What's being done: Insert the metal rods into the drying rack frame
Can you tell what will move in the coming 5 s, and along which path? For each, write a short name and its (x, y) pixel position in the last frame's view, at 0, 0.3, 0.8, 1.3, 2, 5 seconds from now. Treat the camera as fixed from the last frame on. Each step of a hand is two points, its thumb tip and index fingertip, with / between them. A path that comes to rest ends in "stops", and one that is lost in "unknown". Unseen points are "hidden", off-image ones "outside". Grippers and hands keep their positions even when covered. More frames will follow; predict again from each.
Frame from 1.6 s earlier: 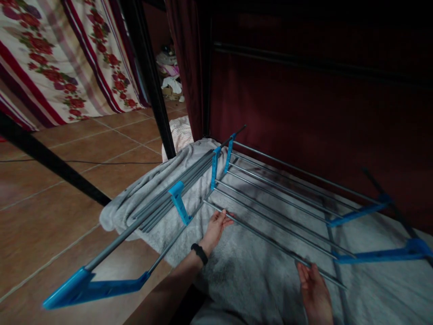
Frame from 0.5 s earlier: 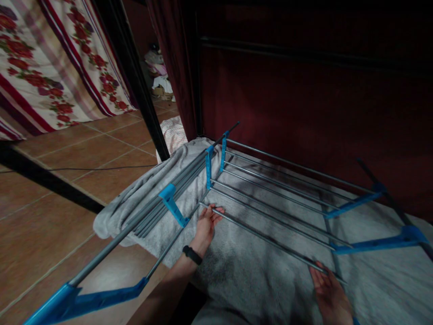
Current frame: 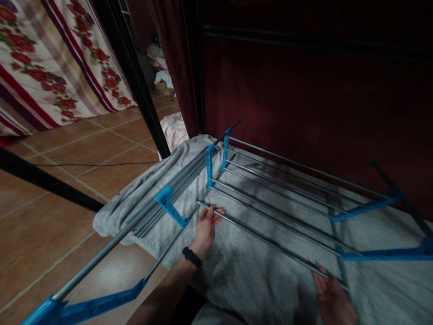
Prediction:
gray metal rod: (264, 240) (263, 239) (262, 238) (261, 234) (265, 231) (262, 236)
left hand: (214, 206)/(215, 209) (223, 210)/(221, 215) (231, 219)/(226, 217) (230, 220)/(227, 217) (228, 219)/(225, 219) (211, 204)/(210, 206)

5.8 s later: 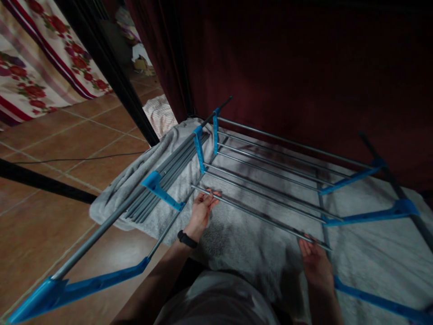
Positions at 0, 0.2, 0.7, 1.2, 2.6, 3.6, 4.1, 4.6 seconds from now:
left hand: (214, 194)/(210, 192) (216, 195)/(212, 193) (222, 199)/(219, 196) (224, 200)/(220, 196) (227, 201)/(222, 199) (203, 188)/(201, 188) (206, 191)/(201, 190) (217, 196)/(213, 196)
right hand: (313, 242)/(313, 241) (308, 241)/(310, 242) (303, 239)/(306, 239) (301, 239)/(304, 239) (296, 237)/(299, 237) (299, 237)/(302, 239) stops

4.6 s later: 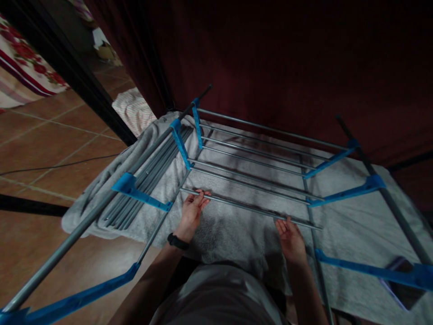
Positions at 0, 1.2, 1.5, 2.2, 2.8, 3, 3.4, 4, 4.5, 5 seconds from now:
gray metal rod: (249, 208) (246, 207) (244, 206) stops
left hand: (205, 192)/(201, 193) (217, 197)/(211, 202) (221, 199)/(215, 198) (223, 199)/(216, 202) (223, 197)/(217, 202) (223, 197)/(217, 202) (222, 195)/(216, 201) stops
right hand: (287, 220)/(290, 225) (279, 218)/(282, 220) (279, 216)/(282, 221) (275, 214)/(278, 216) (277, 213)/(279, 220) (277, 214)/(280, 220) (284, 215)/(285, 221) (291, 216)/(290, 218) (290, 218)/(289, 217) (288, 219)/(289, 217)

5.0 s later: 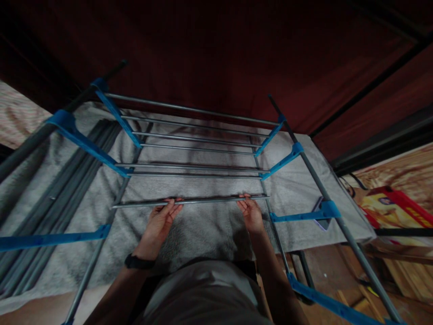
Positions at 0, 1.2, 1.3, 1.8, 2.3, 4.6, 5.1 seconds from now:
left hand: (176, 200)/(171, 202) (164, 202)/(165, 203) (164, 202)/(165, 203) (165, 203)/(161, 203) (168, 201)/(161, 204) (145, 195)/(147, 197) (157, 196)/(158, 195)
right hand: (246, 198)/(247, 197) (256, 197)/(258, 201) (256, 197)/(259, 200) (256, 196)/(257, 197) (255, 194)/(258, 196) unknown

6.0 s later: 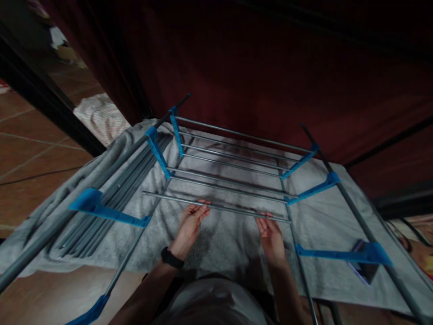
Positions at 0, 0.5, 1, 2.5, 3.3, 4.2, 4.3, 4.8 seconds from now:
gray metal rod: (220, 208) (222, 208) (224, 207) (224, 207) (236, 213) (235, 211) (236, 211) (225, 208)
left hand: (207, 206)/(203, 205) (212, 207)/(206, 206) (215, 207)/(208, 208) (217, 206)/(211, 204) (204, 203)/(198, 211) (176, 195)/(179, 198) (177, 196)/(179, 199) (205, 202)/(199, 208)
right hand: (267, 219)/(269, 217) (253, 214)/(255, 213) (248, 211)/(249, 210) (258, 211)/(259, 219) (267, 217)/(267, 223) (266, 219)/(268, 223) (266, 219)/(268, 224) (260, 216)/(262, 220)

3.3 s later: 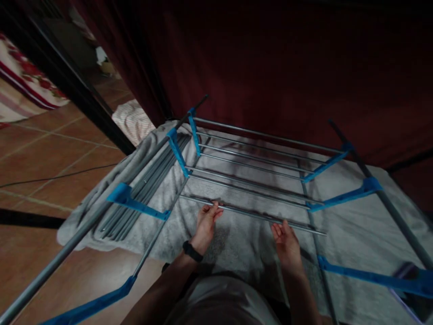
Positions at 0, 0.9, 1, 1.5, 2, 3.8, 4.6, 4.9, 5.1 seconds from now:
gray metal rod: (250, 215) (250, 213) (250, 213) (239, 209) (232, 206) (242, 191) (245, 197) (240, 206) (242, 208)
left hand: (219, 202)/(213, 210) (192, 193)/(195, 196) (194, 193)/(195, 196) (219, 201)/(214, 207) (220, 204)/(215, 206) (259, 210)/(259, 204) (235, 208)/(233, 202) (236, 212)/(235, 206) (234, 210)/(232, 207)

